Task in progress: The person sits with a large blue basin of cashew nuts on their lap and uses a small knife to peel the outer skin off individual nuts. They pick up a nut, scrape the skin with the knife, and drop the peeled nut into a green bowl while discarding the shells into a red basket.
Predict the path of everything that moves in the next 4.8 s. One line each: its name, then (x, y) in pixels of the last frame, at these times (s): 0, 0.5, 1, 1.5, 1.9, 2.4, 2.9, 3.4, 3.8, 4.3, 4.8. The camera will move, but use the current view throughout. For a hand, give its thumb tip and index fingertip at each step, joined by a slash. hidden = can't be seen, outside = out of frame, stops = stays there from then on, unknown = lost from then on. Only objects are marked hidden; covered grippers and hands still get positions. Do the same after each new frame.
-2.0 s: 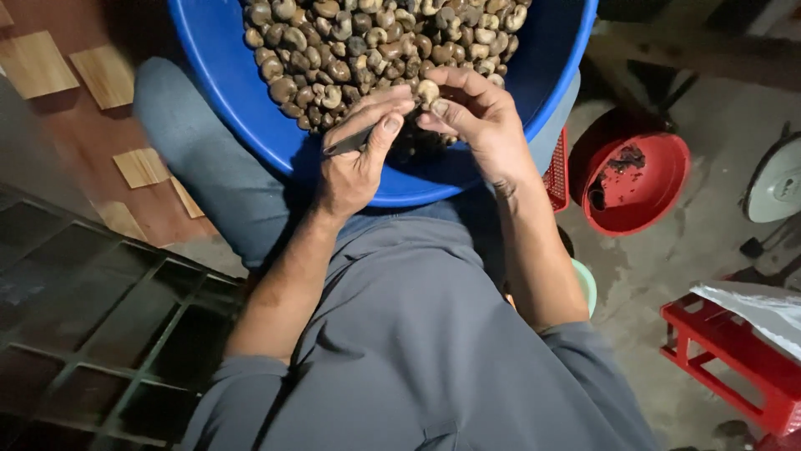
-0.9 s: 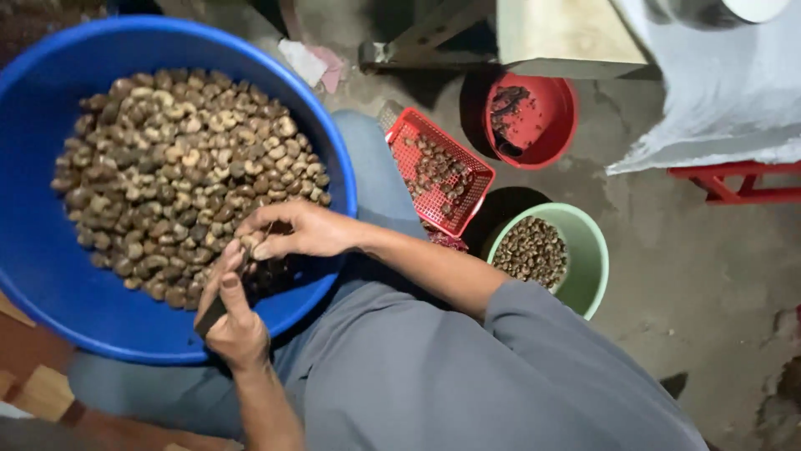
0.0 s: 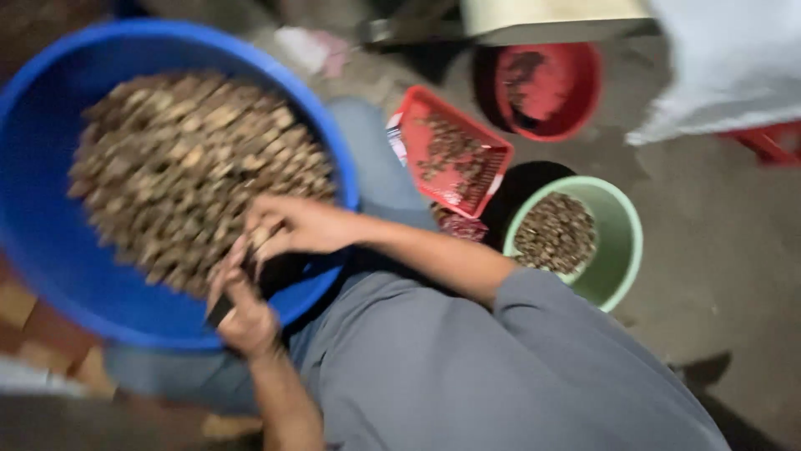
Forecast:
small knife: (222, 308) (212, 317) (204, 318) (204, 319) (206, 323) (207, 319) (207, 320) (204, 320) (205, 321) (202, 307) (207, 303)
cashew nut: (259, 238) (245, 239) (238, 241) (234, 245) (232, 246) (234, 245) (232, 245) (234, 247) (237, 249) (254, 215) hidden
left hand: (229, 271)/(242, 256) (228, 272)/(236, 254) (215, 276)/(224, 255) (215, 277)/(222, 257) (218, 277)/(222, 257) (219, 276)/(223, 256) (221, 276)/(225, 258) (217, 277)/(225, 257) (215, 277)/(225, 257) (211, 272)/(221, 252) (219, 264)/(233, 247)
right hand: (262, 257)/(253, 236) (256, 253)/(239, 226) (251, 250)/(241, 232) (243, 251)/(233, 236) (243, 243)/(231, 231) (247, 247)/(232, 228) (247, 252)/(230, 227) (247, 253)/(233, 231) (249, 253)/(236, 235) (261, 229)/(254, 208) (512, 184)/(521, 184)

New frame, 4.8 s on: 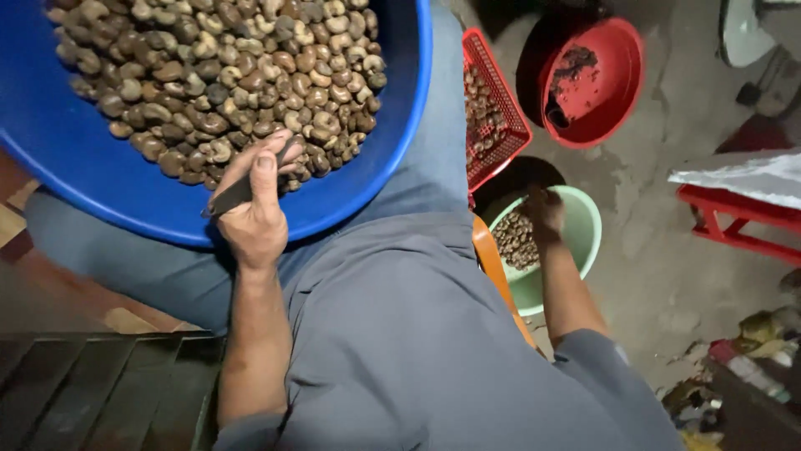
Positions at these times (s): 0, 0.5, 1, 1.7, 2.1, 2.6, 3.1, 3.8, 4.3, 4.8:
small knife: (234, 195) (235, 195) (235, 188) (219, 196) (214, 199) (222, 196) (222, 195) (215, 199) (214, 201) (219, 199)
left hand: (263, 154)/(280, 141) (265, 154)/(269, 141) (265, 159)/(270, 141) (248, 151)/(253, 128) (247, 149)/(255, 127) (258, 146)/(264, 126) (262, 147)/(268, 126) (258, 157)/(263, 135) (258, 160)/(260, 133) (265, 157)/(267, 132)
right hand: (529, 181)/(534, 184) (499, 130)/(505, 120) (294, 86)/(276, 61) (284, 124)/(262, 102) (287, 136)/(267, 107) (285, 143)/(270, 105) (291, 137)/(277, 99) (297, 135)/(279, 99) (296, 135)/(284, 106) (293, 128)/(280, 102)

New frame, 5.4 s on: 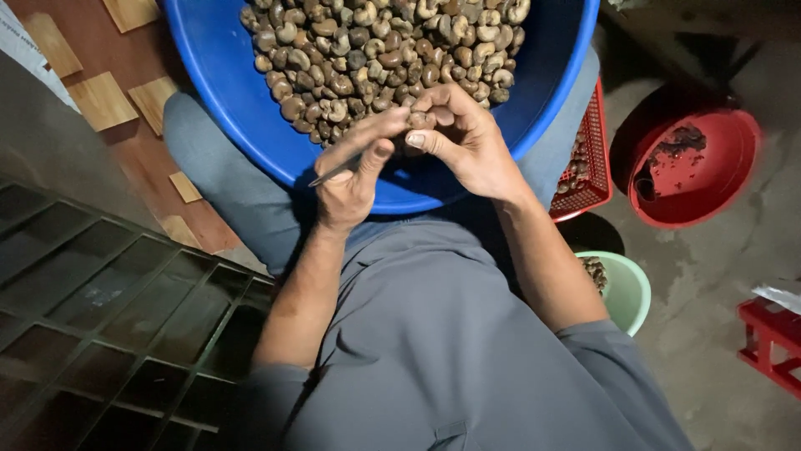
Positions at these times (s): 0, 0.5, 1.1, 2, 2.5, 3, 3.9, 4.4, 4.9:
small knife: (338, 170) (341, 172) (347, 173) (340, 145) (337, 140) (329, 135) (330, 155) (333, 155) (337, 158)
left hand: (394, 146)/(399, 123) (396, 146)/(402, 130) (401, 147)/(406, 128) (380, 123)/(389, 108) (376, 118)/(383, 98) (363, 115)/(375, 95) (379, 126)/(387, 104) (382, 129)/(391, 107) (389, 134)/(399, 114)
right hand: (413, 138)/(418, 110) (417, 129)/(414, 102) (423, 135)/(416, 98) (578, 285)/(584, 282) (585, 149)/(592, 134) (425, 125)/(413, 106) (416, 109)/(411, 79) (409, 120)/(404, 91) (405, 122)/(407, 97)

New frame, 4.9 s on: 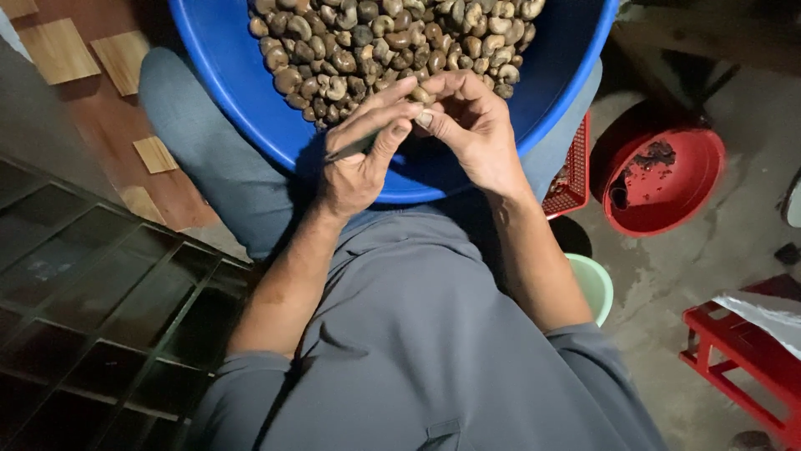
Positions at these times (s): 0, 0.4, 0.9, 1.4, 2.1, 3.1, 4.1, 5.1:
left hand: (407, 126)/(417, 107) (404, 125)/(412, 105) (398, 132)/(409, 109) (404, 133)/(414, 113) (400, 129)/(412, 109) (401, 126)/(407, 110) (394, 115)/(408, 104) (397, 113)/(410, 104)

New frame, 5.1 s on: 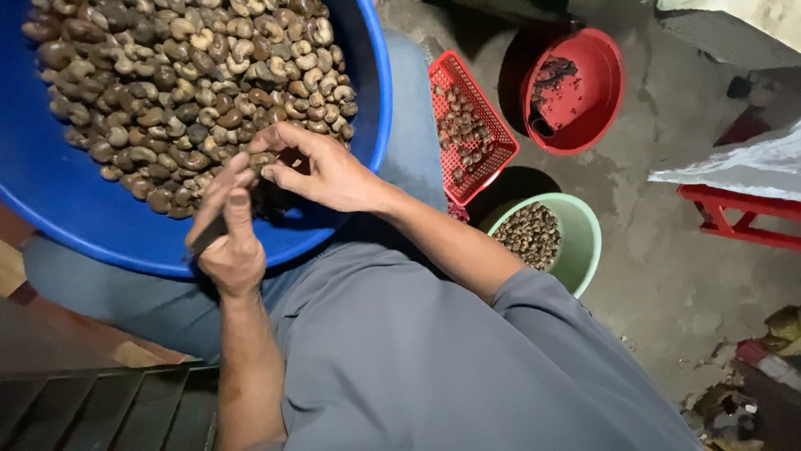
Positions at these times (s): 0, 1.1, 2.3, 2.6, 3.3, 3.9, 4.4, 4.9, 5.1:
small knife: (210, 233) (217, 250) (201, 232) (197, 230) (200, 223) (201, 223) (198, 218) (190, 224) (194, 245)
left hand: (232, 189)/(244, 173) (242, 200)/(250, 184) (220, 195)/(239, 175) (218, 199)/(229, 177) (227, 196)/(227, 176) (224, 192)/(223, 172) (224, 191)/(222, 171) (216, 194)/(214, 170) (224, 203)/(219, 181)
right hand: (269, 171)/(255, 146) (277, 176)/(264, 156) (502, 179)/(505, 173) (349, 124)/(322, 95) (272, 111)/(262, 83) (289, 121)/(262, 101) (280, 137)/(267, 122) (282, 136)/(270, 127) (259, 152)/(247, 130)

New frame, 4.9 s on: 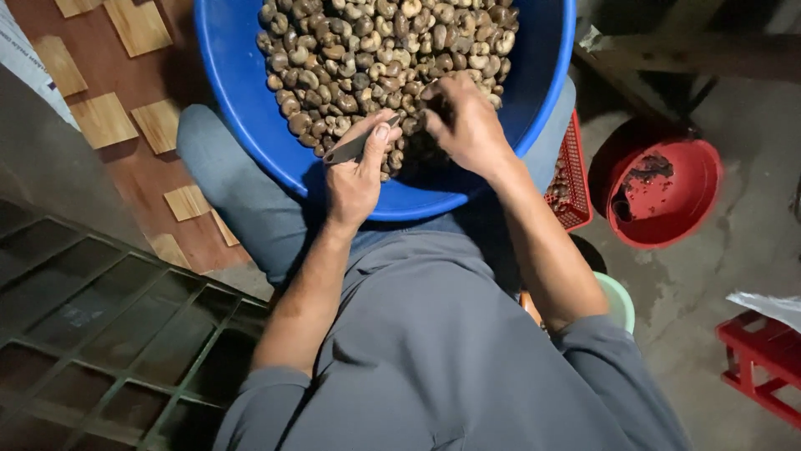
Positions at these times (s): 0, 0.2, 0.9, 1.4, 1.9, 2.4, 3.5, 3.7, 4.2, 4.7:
small knife: (349, 149) (351, 165) stops
cashew nut: hidden (416, 110) (407, 125) (410, 129) (417, 125) (418, 125) (410, 130) (412, 131) stops
left hand: (384, 134)/(387, 116) (391, 143)/(397, 124) (386, 143)/(398, 127) (383, 144)/(396, 130) (387, 141)/(402, 128) (398, 150)/(409, 134) (389, 141)/(399, 125) (391, 142)/(400, 128) (392, 142)/(402, 129) (399, 146)/(408, 133)
right hand: (436, 117)/(432, 106) (427, 118)/(423, 98) (417, 134)/(411, 113) (413, 137)/(408, 115) (423, 131)/(413, 109) (417, 140)/(411, 111) (412, 140)/(408, 113) (419, 134)/(407, 118) (411, 142)/(411, 118) (414, 143)/(417, 110)

